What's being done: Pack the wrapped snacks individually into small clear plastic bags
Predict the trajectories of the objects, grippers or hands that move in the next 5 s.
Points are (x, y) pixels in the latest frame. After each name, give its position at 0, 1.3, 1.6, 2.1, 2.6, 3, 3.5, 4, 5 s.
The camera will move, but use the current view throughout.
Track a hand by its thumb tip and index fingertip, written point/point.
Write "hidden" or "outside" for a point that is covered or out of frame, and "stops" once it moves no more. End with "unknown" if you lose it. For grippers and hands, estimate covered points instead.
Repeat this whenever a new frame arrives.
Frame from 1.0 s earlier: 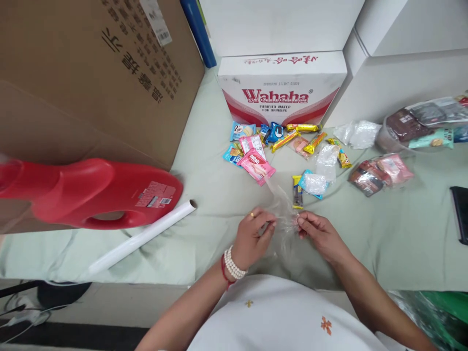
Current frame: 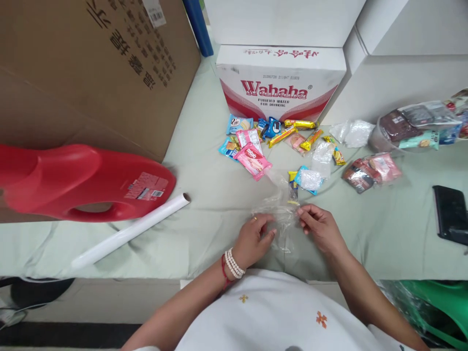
clear plastic bag: (281, 214) (268, 220) (265, 221) (263, 224) (266, 223) (267, 226) (271, 224) (273, 223) (267, 230)
left hand: (274, 228)/(274, 221) (269, 183)/(265, 186) (261, 183)/(261, 189) (261, 190)/(257, 197) (262, 202)/(263, 205) (272, 208)/(267, 210) (265, 201)/(269, 209) (275, 211)/(274, 214) (199, 218)/(195, 219)
right hand: (297, 210)/(298, 216) (278, 197)/(269, 194) (279, 197)/(269, 196) (277, 207)/(267, 204) (279, 215)/(269, 213) (273, 220)/(271, 210) (283, 210)/(278, 210) (284, 216)/(275, 213) (291, 190)/(298, 195)

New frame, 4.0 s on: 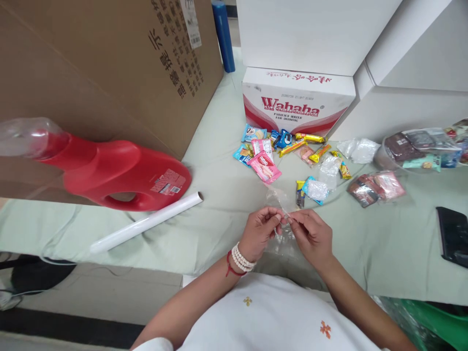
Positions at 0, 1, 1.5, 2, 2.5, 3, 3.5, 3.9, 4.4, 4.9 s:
clear plastic bag: (282, 226) (271, 239) (259, 219) (278, 214) (269, 206) (260, 207) (256, 222) (250, 215) (251, 225) (269, 218)
left hand: (286, 215)/(284, 218) (214, 216)/(208, 216) (241, 216)/(245, 233) (263, 193)/(264, 200) (257, 186)/(257, 195) (225, 201)/(225, 211) (229, 208)/(231, 218) (225, 209)/(227, 217) (217, 212)/(215, 210) (241, 228)/(248, 213)
right hand: (293, 221)/(285, 217) (301, 197)/(306, 202) (284, 200)/(288, 204) (279, 213)/(284, 213) (293, 210)/(294, 213) (314, 198)/(317, 201) (282, 216)/(281, 219) (279, 220)/(277, 226) (297, 236)/(305, 246) (309, 212)/(319, 214)

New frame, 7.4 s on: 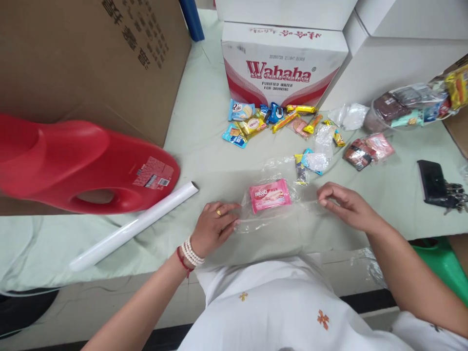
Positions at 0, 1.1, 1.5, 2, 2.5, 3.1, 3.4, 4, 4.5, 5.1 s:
clear plastic bag: (275, 198) (267, 191) (267, 187) (253, 193) (263, 190) (271, 190) (272, 195) (276, 200) (269, 193) (400, 184)
pink wafer snack packets: (270, 196) (270, 196) (270, 196) (259, 197) (264, 191) (271, 192) (272, 197) (274, 199) (270, 192) (399, 184)
left hand: (237, 221)/(239, 221) (232, 205)/(234, 208) (229, 186)/(228, 184) (235, 185)/(235, 186) (245, 190)/(247, 190) (259, 192)/(264, 186) (262, 193)/(259, 181) (266, 199)/(263, 193) (288, 219)/(293, 205) (220, 220)/(214, 214)
right hand: (321, 202)/(321, 205) (246, 171)/(249, 174) (243, 170)/(248, 170) (253, 185)/(251, 188) (264, 215)/(249, 204) (288, 177)/(280, 177) (298, 205)/(292, 204) (297, 202)/(298, 205) (290, 201)/(278, 194) (401, 182)/(407, 185)

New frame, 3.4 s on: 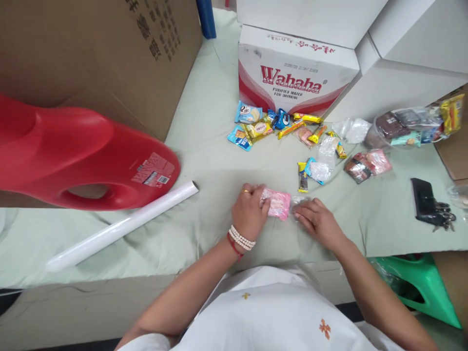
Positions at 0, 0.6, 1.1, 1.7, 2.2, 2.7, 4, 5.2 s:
clear plastic bag: (280, 204) (284, 206) (278, 198) (395, 201) (382, 182) stops
pink wafer snack packets: (276, 204) (280, 206) (278, 198) (394, 201) (382, 182) stops
clear plastic bag: (320, 171) (320, 171) (320, 171) (320, 171) (320, 171) (306, 192) (278, 215) (274, 203)
left hand: (265, 199)/(263, 187) (269, 205)/(267, 199) (290, 227)/(297, 213) (221, 224)/(214, 217) (224, 221)/(223, 219) (276, 214)/(272, 213) (276, 230)/(269, 230) (249, 214)/(243, 217)
right hand: (300, 214)/(294, 212) (299, 211)/(301, 213) (294, 210)/(282, 201) (398, 198)/(403, 201) (367, 178)/(367, 171) (307, 197)/(307, 198) (287, 222)/(288, 223) (291, 226)/(283, 226)

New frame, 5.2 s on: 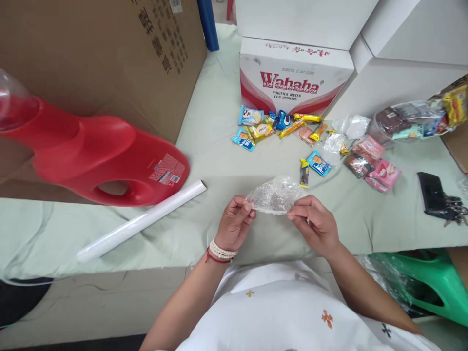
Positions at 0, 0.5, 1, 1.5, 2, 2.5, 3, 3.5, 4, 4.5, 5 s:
clear plastic bag: (276, 196) (281, 200) (274, 204) (264, 208) (264, 206) (270, 208) (268, 200) (276, 202) (282, 209) (284, 197) (277, 204)
left hand: (253, 207)/(247, 210) (263, 214)/(257, 217) (264, 203)/(254, 202) (248, 191)/(244, 204) (254, 192)/(249, 204) (258, 208)/(253, 210) (268, 211)/(265, 214) (256, 204)/(251, 211) (264, 215)/(260, 224) (272, 202)/(261, 214) (257, 199)/(246, 218)
right hand: (292, 217)/(285, 217) (289, 206)/(290, 209) (272, 205)/(271, 208) (283, 203)/(288, 206) (271, 221)/(266, 222) (272, 208)/(276, 214) (268, 211)/(273, 215) (296, 201)/(298, 205) (282, 201)/(281, 204) (293, 198)/(290, 199) (293, 216)/(296, 198)

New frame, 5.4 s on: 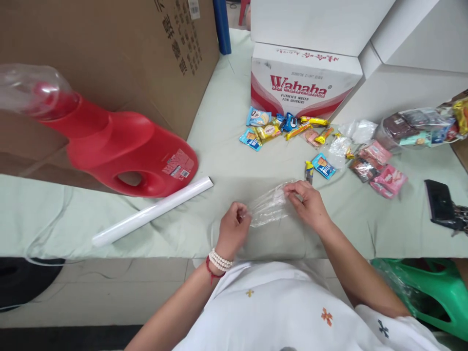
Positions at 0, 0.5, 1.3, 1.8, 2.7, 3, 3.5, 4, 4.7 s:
clear plastic bag: (268, 206) (266, 208) (276, 224) (270, 206) (283, 188) (280, 187) (280, 183) (292, 187) (277, 201)
left hand: (249, 214)/(244, 216) (264, 195)/(258, 209) (258, 206)/(267, 202) (239, 201)/(239, 186) (253, 180)/(252, 168) (256, 196)/(255, 172) (250, 201)/(253, 205) (280, 178)/(280, 178) (252, 202)/(251, 203)
right hand: (287, 192)/(281, 192) (290, 197)/(286, 199) (287, 203)/(287, 206) (296, 189)/(296, 195) (309, 175)/(308, 181) (316, 177)/(314, 182) (316, 175)/(316, 180) (315, 174)/(313, 181) (308, 175)/(307, 180)

